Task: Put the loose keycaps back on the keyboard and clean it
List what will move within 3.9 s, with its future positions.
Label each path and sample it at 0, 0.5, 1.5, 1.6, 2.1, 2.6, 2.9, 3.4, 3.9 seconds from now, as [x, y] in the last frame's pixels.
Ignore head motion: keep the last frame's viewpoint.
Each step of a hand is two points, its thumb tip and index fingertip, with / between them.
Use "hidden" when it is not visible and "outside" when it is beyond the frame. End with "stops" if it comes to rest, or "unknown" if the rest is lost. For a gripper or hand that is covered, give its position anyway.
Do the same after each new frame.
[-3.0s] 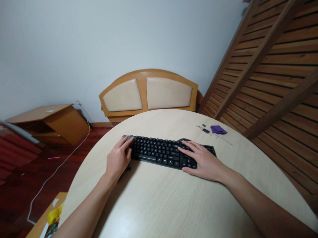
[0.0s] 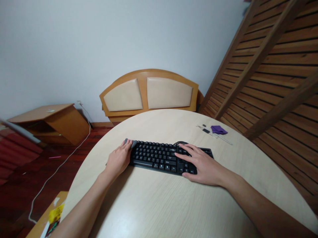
gray cleaning cloth: [132, 144] [139, 147] [134, 145] [124, 140] [126, 143] [126, 144] [124, 143] [138, 144] [148, 141]
left hand: [129, 149]/[133, 142] [135, 154]/[139, 145] [130, 149]/[134, 142] [126, 144]/[128, 138] [129, 145]/[128, 138] [127, 146]/[125, 138] [125, 144]/[126, 141] [138, 148]/[139, 141] [148, 145]/[148, 140]

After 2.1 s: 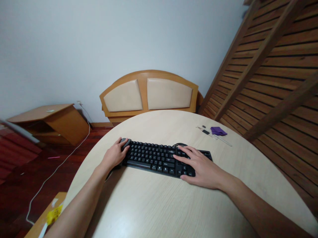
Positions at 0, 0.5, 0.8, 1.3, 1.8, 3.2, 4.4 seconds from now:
gray cleaning cloth: [126, 143] [125, 144] [123, 143] [138, 145] [147, 142] [154, 142] [121, 129]
left hand: [128, 145]/[128, 139] [127, 147]/[125, 138] [125, 145]/[125, 142] [137, 149]/[139, 142] [148, 146]/[148, 140] [154, 148]/[154, 138] [120, 127]/[118, 122]
right hand: [183, 177]/[174, 156] [185, 176]/[175, 156] [184, 176]/[175, 156] [184, 176]/[175, 156] [184, 174]/[175, 155] [185, 169]/[177, 152] [185, 169]/[177, 152]

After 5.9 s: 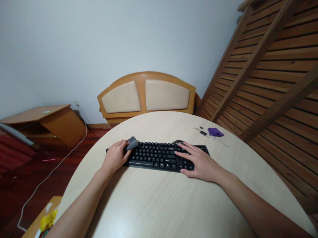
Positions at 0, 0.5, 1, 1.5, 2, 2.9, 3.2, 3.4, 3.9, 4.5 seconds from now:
gray cleaning cloth: [132, 144] [131, 144] [133, 145] [137, 150] [132, 146] [126, 144] [126, 145] [124, 146] [126, 148] [150, 157]
left hand: [131, 149]/[130, 145] [133, 146]/[132, 138] [134, 147]/[132, 141] [138, 154]/[135, 146] [134, 150]/[134, 143] [127, 148]/[127, 142] [125, 147]/[126, 142] [125, 150]/[125, 145] [128, 153]/[128, 147] [149, 164]/[153, 156]
right hand: [183, 170]/[175, 153] [183, 170]/[175, 153] [183, 170]/[175, 153] [183, 171]/[175, 154] [184, 178]/[174, 158] [183, 176]/[174, 157] [183, 177]/[174, 157] [183, 176]/[174, 157] [181, 174]/[174, 156] [179, 172]/[173, 155]

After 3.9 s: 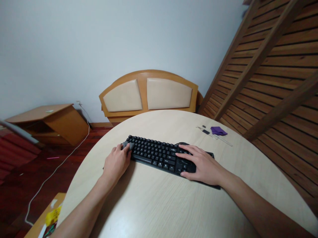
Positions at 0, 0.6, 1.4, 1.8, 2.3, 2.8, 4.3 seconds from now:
black keyboard: [165, 157] [166, 155] [161, 161] [160, 161] [160, 160] [159, 162] [162, 158]
gray cleaning cloth: [128, 146] [152, 156] [143, 144] [148, 147] [153, 157] [143, 147] [155, 157]
left hand: [130, 151]/[130, 145] [151, 163]/[155, 154] [145, 149]/[146, 143] [149, 153]/[151, 146] [152, 164]/[156, 156] [144, 152]/[145, 144] [155, 165]/[159, 156]
right hand: [183, 173]/[176, 155] [181, 171]/[175, 154] [177, 180]/[171, 159] [176, 180]/[170, 159] [178, 180]/[171, 159] [179, 182]/[170, 161] [181, 176]/[173, 155]

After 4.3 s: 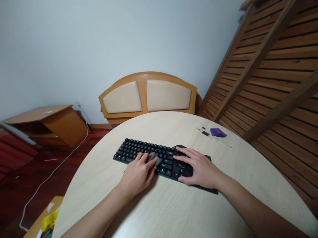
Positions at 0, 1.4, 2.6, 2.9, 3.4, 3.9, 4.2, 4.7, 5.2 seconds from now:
gray cleaning cloth: [155, 159] [163, 151] [171, 151] [171, 163] [158, 163] [143, 155] [139, 157] [149, 163] [150, 163]
left hand: [154, 167]/[158, 159] [165, 156]/[166, 151] [173, 156]/[174, 153] [171, 170]/[173, 162] [157, 170]/[159, 161] [143, 162]/[144, 153] [139, 163]/[139, 155] [148, 170]/[151, 160] [149, 170]/[152, 160]
right hand: [181, 178]/[173, 157] [183, 177]/[176, 156] [183, 177]/[179, 149] stops

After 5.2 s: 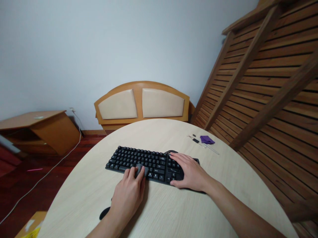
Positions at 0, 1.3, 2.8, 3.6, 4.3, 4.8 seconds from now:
gray cleaning cloth: [142, 170] [146, 166] [158, 162] [167, 166] [173, 158] [171, 179]
left hand: [140, 178]/[144, 168] [145, 174]/[149, 164] [159, 167]/[159, 165] [167, 172]/[166, 172] [175, 166]/[174, 166] [170, 186]/[172, 177]
right hand: [174, 183]/[169, 157] [188, 155]/[183, 157] [179, 163]/[175, 159] [179, 163]/[175, 159] [186, 159]/[178, 152] [186, 160]/[178, 153]

